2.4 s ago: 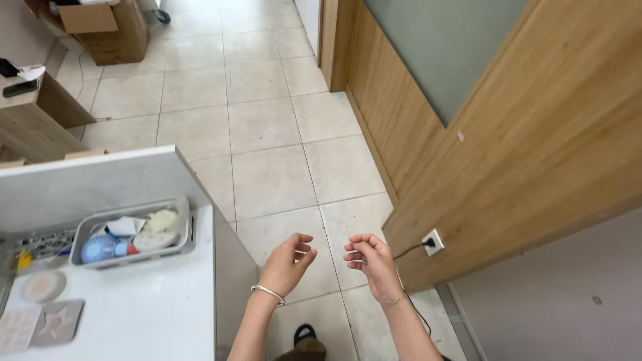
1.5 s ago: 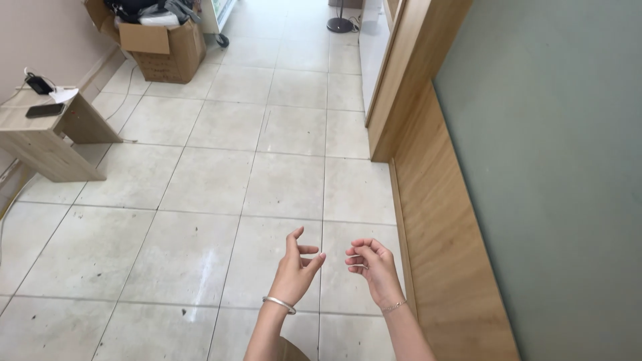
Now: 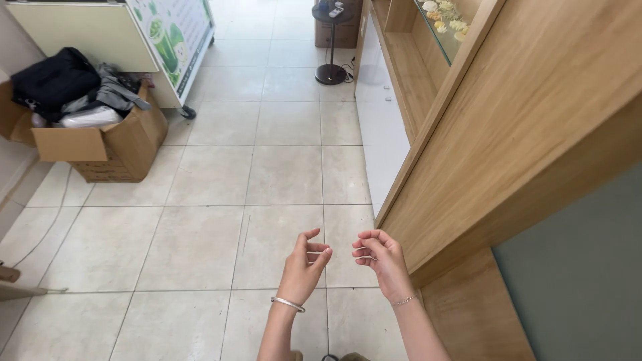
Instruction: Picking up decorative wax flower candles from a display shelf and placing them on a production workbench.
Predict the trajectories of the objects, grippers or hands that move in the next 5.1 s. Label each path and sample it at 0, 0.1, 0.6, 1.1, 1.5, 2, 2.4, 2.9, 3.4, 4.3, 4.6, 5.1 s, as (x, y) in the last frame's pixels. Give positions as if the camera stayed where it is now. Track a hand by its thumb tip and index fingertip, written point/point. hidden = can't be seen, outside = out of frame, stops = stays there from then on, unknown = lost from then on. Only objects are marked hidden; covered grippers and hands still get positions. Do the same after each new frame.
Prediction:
small white flower candle: hidden hidden (443, 27) (443, 27) (443, 27) (443, 27) (443, 27) (441, 16) (407, 43) (299, 138) (296, 179) (306, 337)
left hand: (329, 250)/(317, 232) (330, 228)/(319, 213) (335, 113)/(335, 109) (361, 58)/(365, 59) (400, 16)/(405, 10) (433, 6)/outside (439, 17)/(456, 5) (435, 15)/(448, 9) (400, 40)/(414, 38) (294, 125)/(304, 134) (292, 164)/(302, 176) (302, 317)/(312, 346)
right hand: (368, 237)/(361, 238) (371, 218)/(365, 218) (371, 123)/(368, 122) (393, 79)/(390, 78) (414, 53)/(413, 50) (436, 48)/(436, 45) (432, 41)/(438, 41) (420, 35)/(430, 37) (405, 51)/(416, 49) (289, 138)/(307, 147) (284, 180)/(302, 191) (289, 339)/outside

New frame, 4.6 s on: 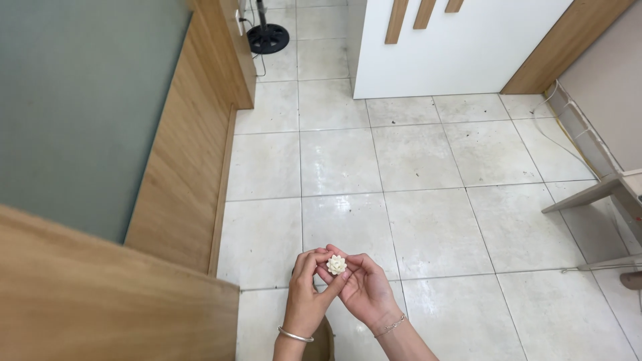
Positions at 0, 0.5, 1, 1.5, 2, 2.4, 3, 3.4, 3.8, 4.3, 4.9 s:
small white flower candle: (337, 265) (312, 114) (306, 44) outside outside outside outside outside outside outside outside
left hand: (344, 273)/(328, 257) (315, 117)/(307, 106) (309, 43)/(301, 36) outside outside outside outside outside outside outside outside
right hand: (351, 256)/(327, 247) (324, 110)/(308, 105) (315, 45)/(303, 43) outside outside outside outside outside outside outside outside

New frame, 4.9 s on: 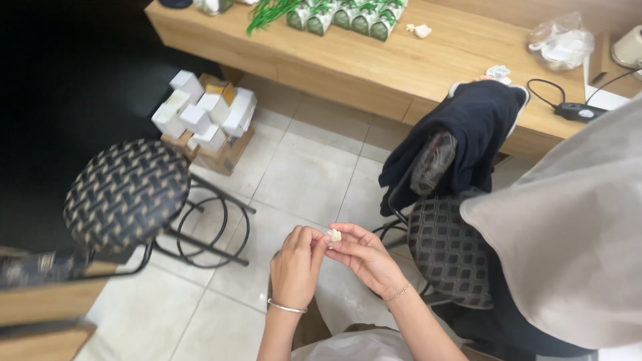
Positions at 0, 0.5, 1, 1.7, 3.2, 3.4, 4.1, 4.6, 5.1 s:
small white flower candle: (334, 237) (319, 90) (397, 20) (412, 38) (410, 24) (410, 24) hidden hidden hidden
left hand: (328, 238)/(319, 244) (308, 91)/(305, 89) (347, 56)/(346, 54) (359, 47)/(358, 46) (379, 42)/(369, 40) (374, 45)/(362, 47) (228, 86)/(211, 87) (220, 218)/(198, 240) (232, 329)/(232, 354)
right hand: (339, 241)/(331, 227) (324, 110)/(324, 102) (394, 29)/(399, 28) (407, 44)/(415, 44) (407, 44)/(413, 42) (404, 40)/(406, 36) (243, 67)/(237, 67) (204, 193)/(198, 203) (180, 341)/(178, 356)

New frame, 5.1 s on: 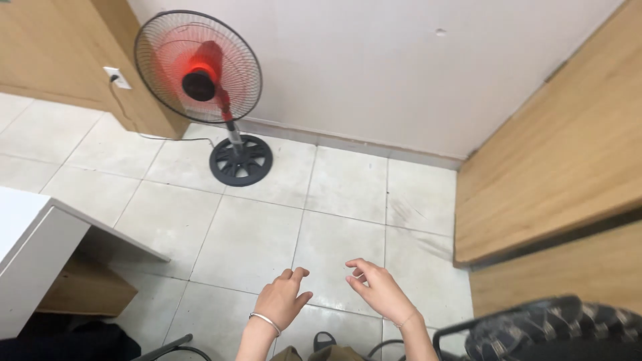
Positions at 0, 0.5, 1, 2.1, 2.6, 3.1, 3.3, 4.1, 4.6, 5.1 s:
left hand: (309, 295)/(304, 276) (225, 243)/(216, 234) (106, 167)/(97, 161) outside outside outside outside outside outside outside
right hand: (346, 279)/(345, 267) (247, 211)/(247, 207) (114, 139)/(116, 138) outside outside outside outside outside outside outside

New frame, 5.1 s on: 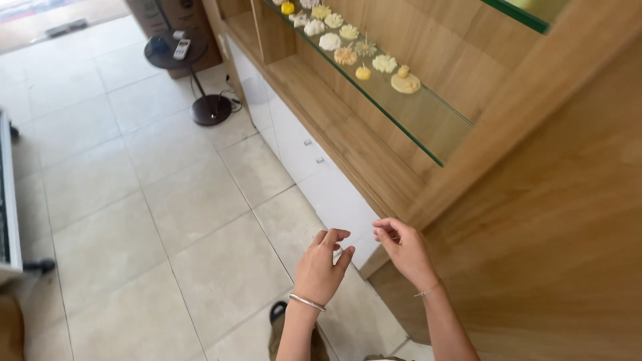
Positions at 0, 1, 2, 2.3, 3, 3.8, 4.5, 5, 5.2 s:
round pale yellow candle with two small figures: (405, 81) (405, 81) (398, 81) (384, 88) (347, 155) outside outside outside outside
left hand: (352, 248)/(345, 238) (385, 75)/(384, 57) (371, 79)/(384, 86) (364, 70)/(383, 83) (334, 135)/(363, 149) outside outside outside outside
right hand: (378, 232)/(373, 228) (393, 86)/(433, 65) (386, 79)/(421, 78) (374, 82)/(402, 90) (333, 163)/(346, 172) outside outside outside outside

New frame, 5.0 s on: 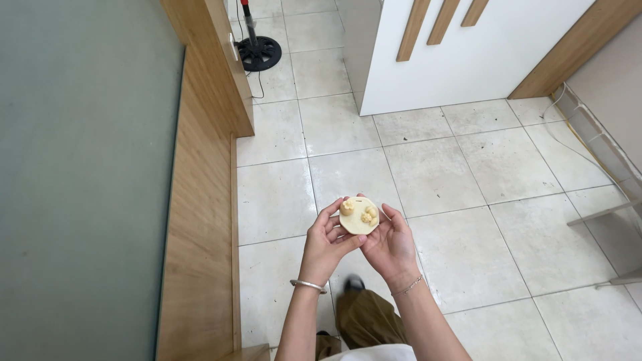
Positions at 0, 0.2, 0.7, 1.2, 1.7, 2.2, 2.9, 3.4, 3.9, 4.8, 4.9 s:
round pale yellow candle with two small figures: (359, 216) (347, 159) (335, 51) outside outside outside outside outside outside outside outside
left hand: (365, 237)/(344, 199) (351, 175)/(334, 145) (337, 57)/(324, 41) outside outside outside outside outside outside outside outside
right hand: (386, 208)/(358, 198) (368, 152)/(347, 145) (350, 47)/(333, 43) outside outside outside outside outside outside outside outside

